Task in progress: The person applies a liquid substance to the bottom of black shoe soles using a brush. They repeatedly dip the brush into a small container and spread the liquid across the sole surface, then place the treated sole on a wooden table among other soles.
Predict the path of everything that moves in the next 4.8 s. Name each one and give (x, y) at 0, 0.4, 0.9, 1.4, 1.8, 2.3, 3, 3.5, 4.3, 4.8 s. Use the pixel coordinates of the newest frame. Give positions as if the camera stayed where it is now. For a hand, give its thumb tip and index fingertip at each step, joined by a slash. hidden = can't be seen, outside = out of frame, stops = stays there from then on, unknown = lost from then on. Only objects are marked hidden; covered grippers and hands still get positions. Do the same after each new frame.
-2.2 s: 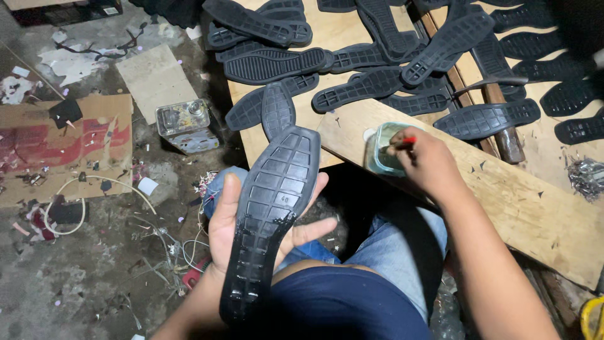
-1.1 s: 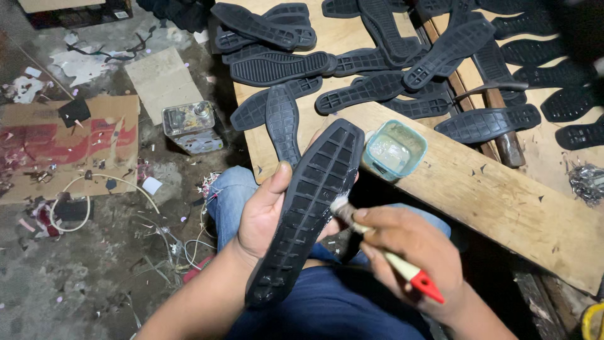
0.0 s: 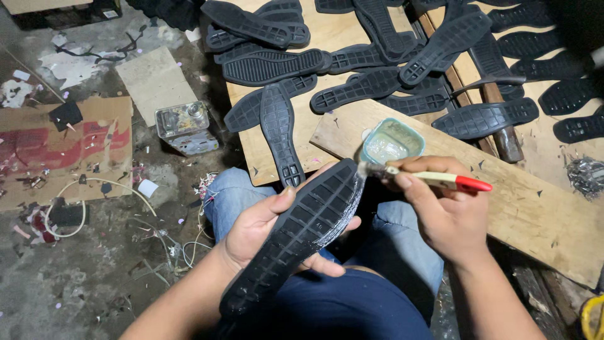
black rubber shoe sole: (296, 236) (299, 239) (300, 238) (292, 240) (276, 229) (245, 226) (293, 230) (299, 226) (302, 227) (296, 228)
red-tipped glue brush: (425, 177) (438, 179) (426, 190) (384, 206) (426, 141) (400, 146) (408, 173) (371, 203) (373, 207) (375, 213)
left hand: (289, 184)/(337, 170) (295, 193)/(340, 177) (297, 201)/(341, 177) (297, 199)/(332, 174) (267, 184)/(312, 173) (235, 166)/(281, 163) (288, 181)/(323, 157) (297, 178)/(324, 154) (301, 174)/(335, 158) (287, 181)/(328, 162)
right hand: (404, 184)/(410, 172) (413, 180)/(419, 167) (399, 187)/(407, 176) (359, 206)/(366, 196) (408, 142)/(411, 134) (390, 158)/(395, 149) (404, 172)/(406, 164) (357, 210)/(365, 195) (356, 211)/(364, 195) (364, 216)/(374, 201)

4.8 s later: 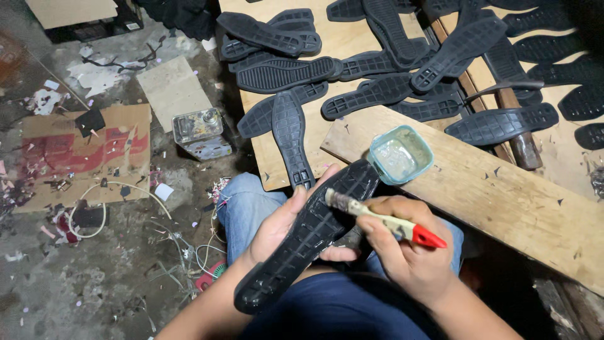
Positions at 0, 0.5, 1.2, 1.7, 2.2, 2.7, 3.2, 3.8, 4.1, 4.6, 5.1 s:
black rubber shoe sole: (306, 234) (301, 233) (313, 209) (330, 192) (323, 171) (319, 172) (308, 146) (311, 175) (305, 202) (301, 220) (300, 216)
red-tipped glue brush: (385, 220) (431, 182) (362, 231) (351, 221) (331, 261) (388, 194) (347, 255) (345, 251) (436, 176) (435, 179) (417, 222)
left hand: (297, 187)/(339, 168) (286, 189)/(329, 171) (297, 168)/(340, 161) (315, 154)/(347, 139) (304, 129)/(336, 115) (292, 126)/(338, 116) (276, 105)/(316, 87) (277, 135)/(318, 106) (266, 163)/(321, 135) (265, 177)/(328, 153) (257, 169)/(327, 151)
right hand: (374, 223)/(384, 208) (416, 182)/(427, 177) (347, 235)/(352, 222) (330, 229)/(338, 213) (314, 265)/(322, 250) (374, 197)/(379, 183) (333, 260)/(334, 246) (330, 260)/(334, 243) (418, 178)/(426, 165) (428, 181)/(428, 166) (397, 221)/(407, 209)

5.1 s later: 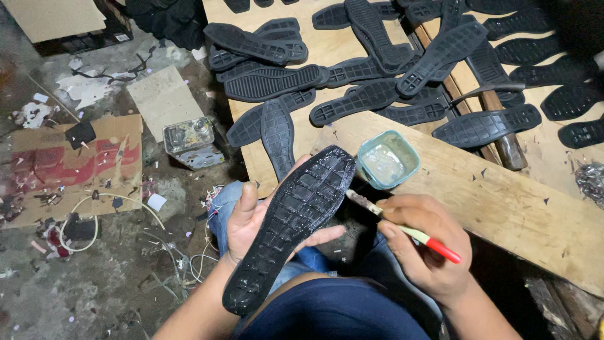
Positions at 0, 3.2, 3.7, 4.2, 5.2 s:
black rubber shoe sole: (289, 225) outside outside stops
red-tipped glue brush: (403, 227) hidden hidden (491, 180) (475, 152)
left hand: (243, 180)/(314, 159) outside outside (223, 204)/(204, 188) (223, 264)/(203, 246)

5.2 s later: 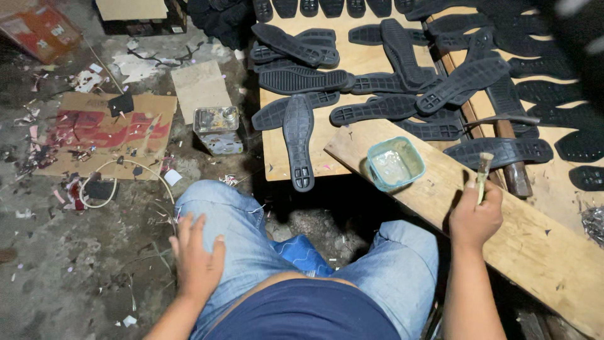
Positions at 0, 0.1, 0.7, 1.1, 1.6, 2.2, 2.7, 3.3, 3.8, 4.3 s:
red-tipped glue brush: (482, 179) (484, 182) (434, 177) (416, 161) (406, 161) (434, 197) (399, 223) (408, 219) (395, 224) (375, 244)
black rubber shoe sole: (299, 142) (299, 142) (293, 140) (203, 210) (238, 239) (260, 222) (283, 233) (281, 235) (283, 225) (285, 219)
left hand: (220, 239)/(206, 218) (240, 242)/(234, 222) (298, 190)/(289, 167) (161, 179)/(158, 157) (220, 212)/(245, 194) (243, 216)/(292, 174) (257, 235)/(321, 183) (264, 244)/(317, 188) (260, 216)/(316, 173) (261, 210)/(322, 171)
right hand: (472, 184)/(479, 185) (474, 185)/(482, 183) (433, 188)/(444, 182) (417, 167)/(420, 155) (404, 163)/(409, 157) (456, 190)/(452, 184) (394, 227)/(404, 210) (397, 222)/(405, 208) (384, 232)/(387, 215) (366, 249)/(365, 235)

